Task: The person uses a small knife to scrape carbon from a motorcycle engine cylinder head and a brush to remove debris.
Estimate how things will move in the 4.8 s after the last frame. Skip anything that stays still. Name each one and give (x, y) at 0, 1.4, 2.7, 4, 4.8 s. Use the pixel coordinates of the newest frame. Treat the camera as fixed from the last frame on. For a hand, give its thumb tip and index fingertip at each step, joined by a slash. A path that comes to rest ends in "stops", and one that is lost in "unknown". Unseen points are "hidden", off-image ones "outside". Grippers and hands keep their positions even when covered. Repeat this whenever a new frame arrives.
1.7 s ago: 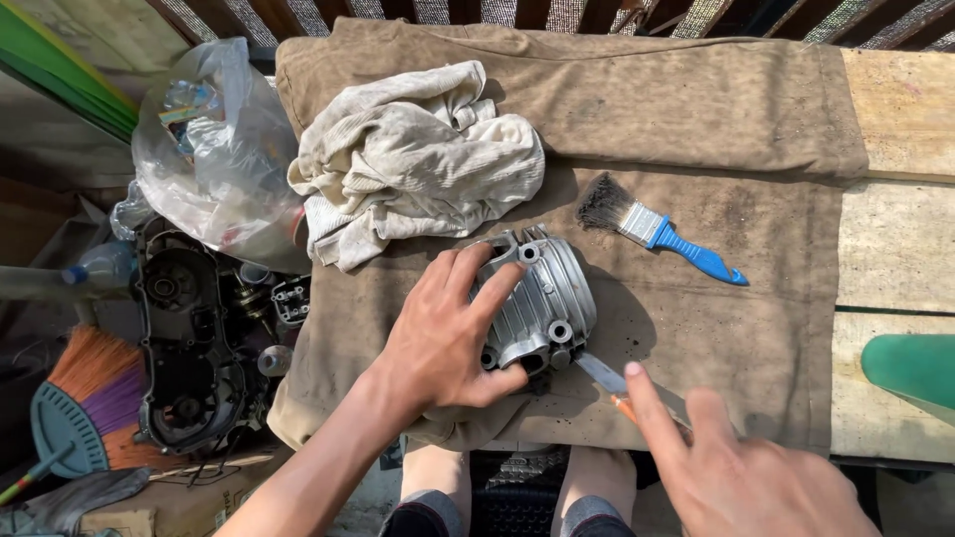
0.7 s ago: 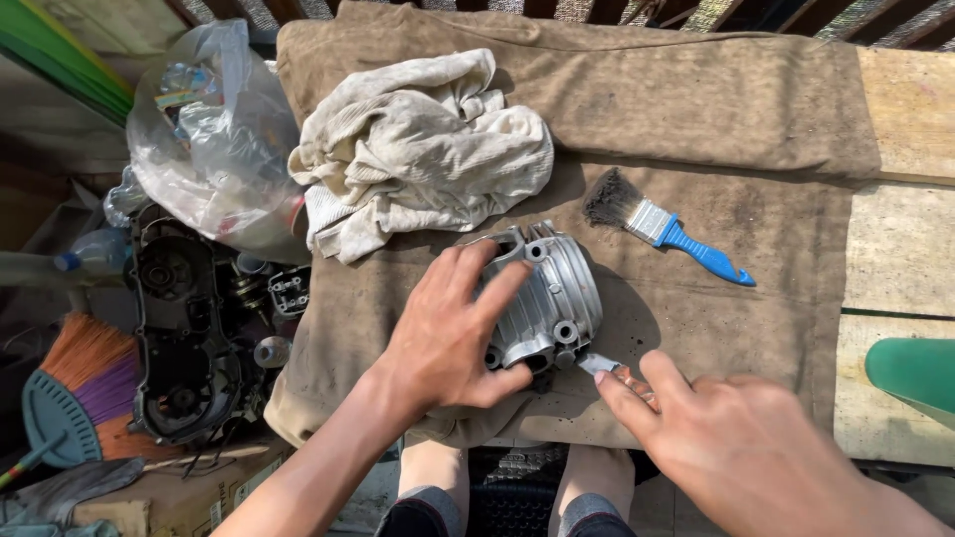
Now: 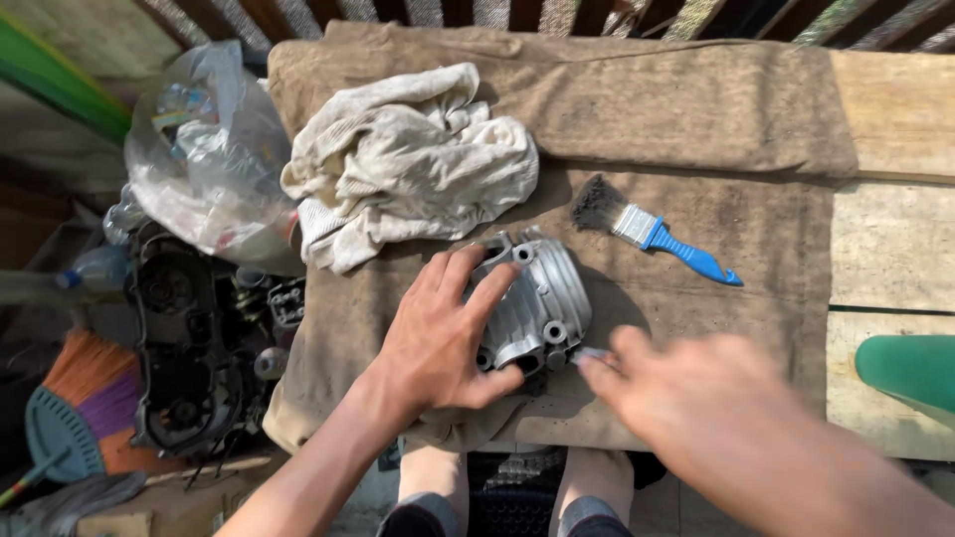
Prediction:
small orange-handled knife: (609, 364) (612, 389) (613, 369) (601, 372) (647, 352)
left hand: (511, 372)/(508, 267) (515, 374)/(511, 268) (513, 372)/(505, 267) (511, 372)/(504, 267) (500, 342)/(489, 233)
right hand: (667, 411)/(607, 365) (677, 445)/(604, 373) (673, 404)/(610, 362) (651, 422)/(603, 366) (740, 411)/(656, 352)

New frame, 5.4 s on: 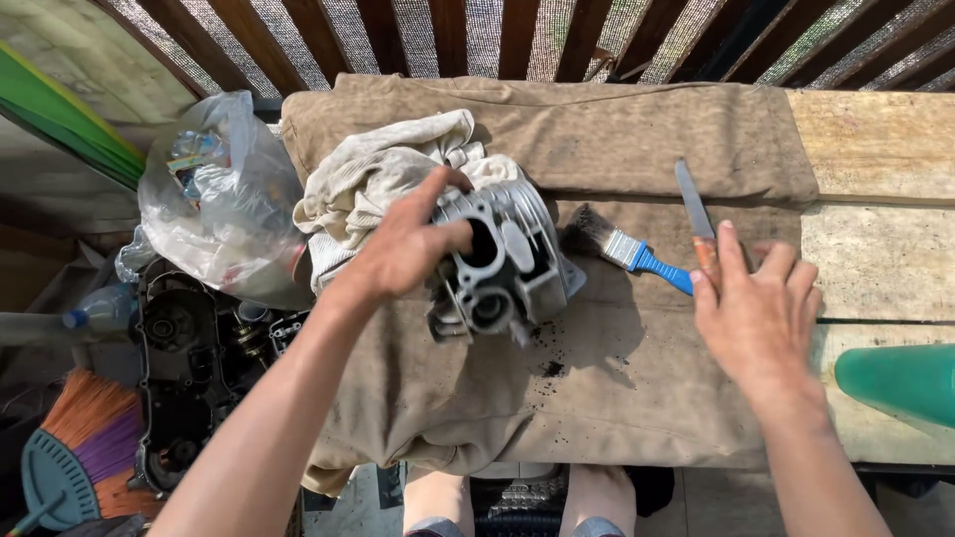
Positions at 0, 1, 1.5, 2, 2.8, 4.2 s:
silver engine cylinder head: (498, 260) (498, 208) (495, 209) (493, 213) stops
small orange-handled knife: (703, 239) (679, 339) (679, 339) (679, 339) (634, 308) (655, 315)
blue-handled paintbrush: (636, 255) (588, 329) (678, 297) (609, 286) stops
left hand: (470, 248)/(471, 194) (457, 170)/(465, 182) (452, 170)/(457, 189) (447, 171)/(456, 192) (448, 172)/(456, 192) (447, 183)/(452, 196)
right hand: (694, 277)/(716, 236) (604, 385)/(607, 354) (696, 345)/(700, 317) (683, 329)/(684, 299) (652, 333)/(658, 304) (613, 339)/(640, 318)

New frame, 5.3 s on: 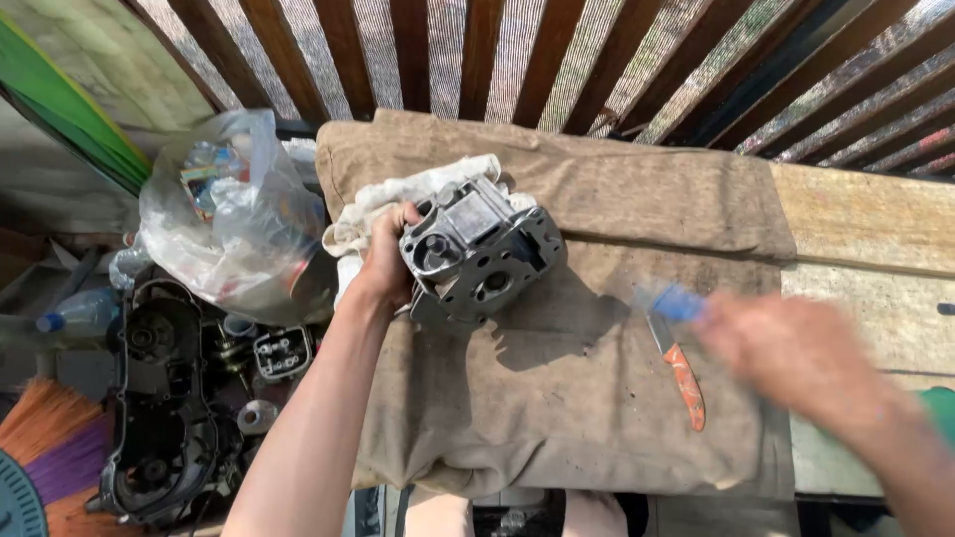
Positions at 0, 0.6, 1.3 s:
blue-handled paintbrush: (675, 303) (600, 376) (735, 270)
left hand: (418, 222)/(440, 229) (431, 233)/(458, 239) (438, 239)/(458, 238)
right hand: (685, 368)/(710, 377) (648, 362)/(651, 363) (756, 288)/(773, 288)

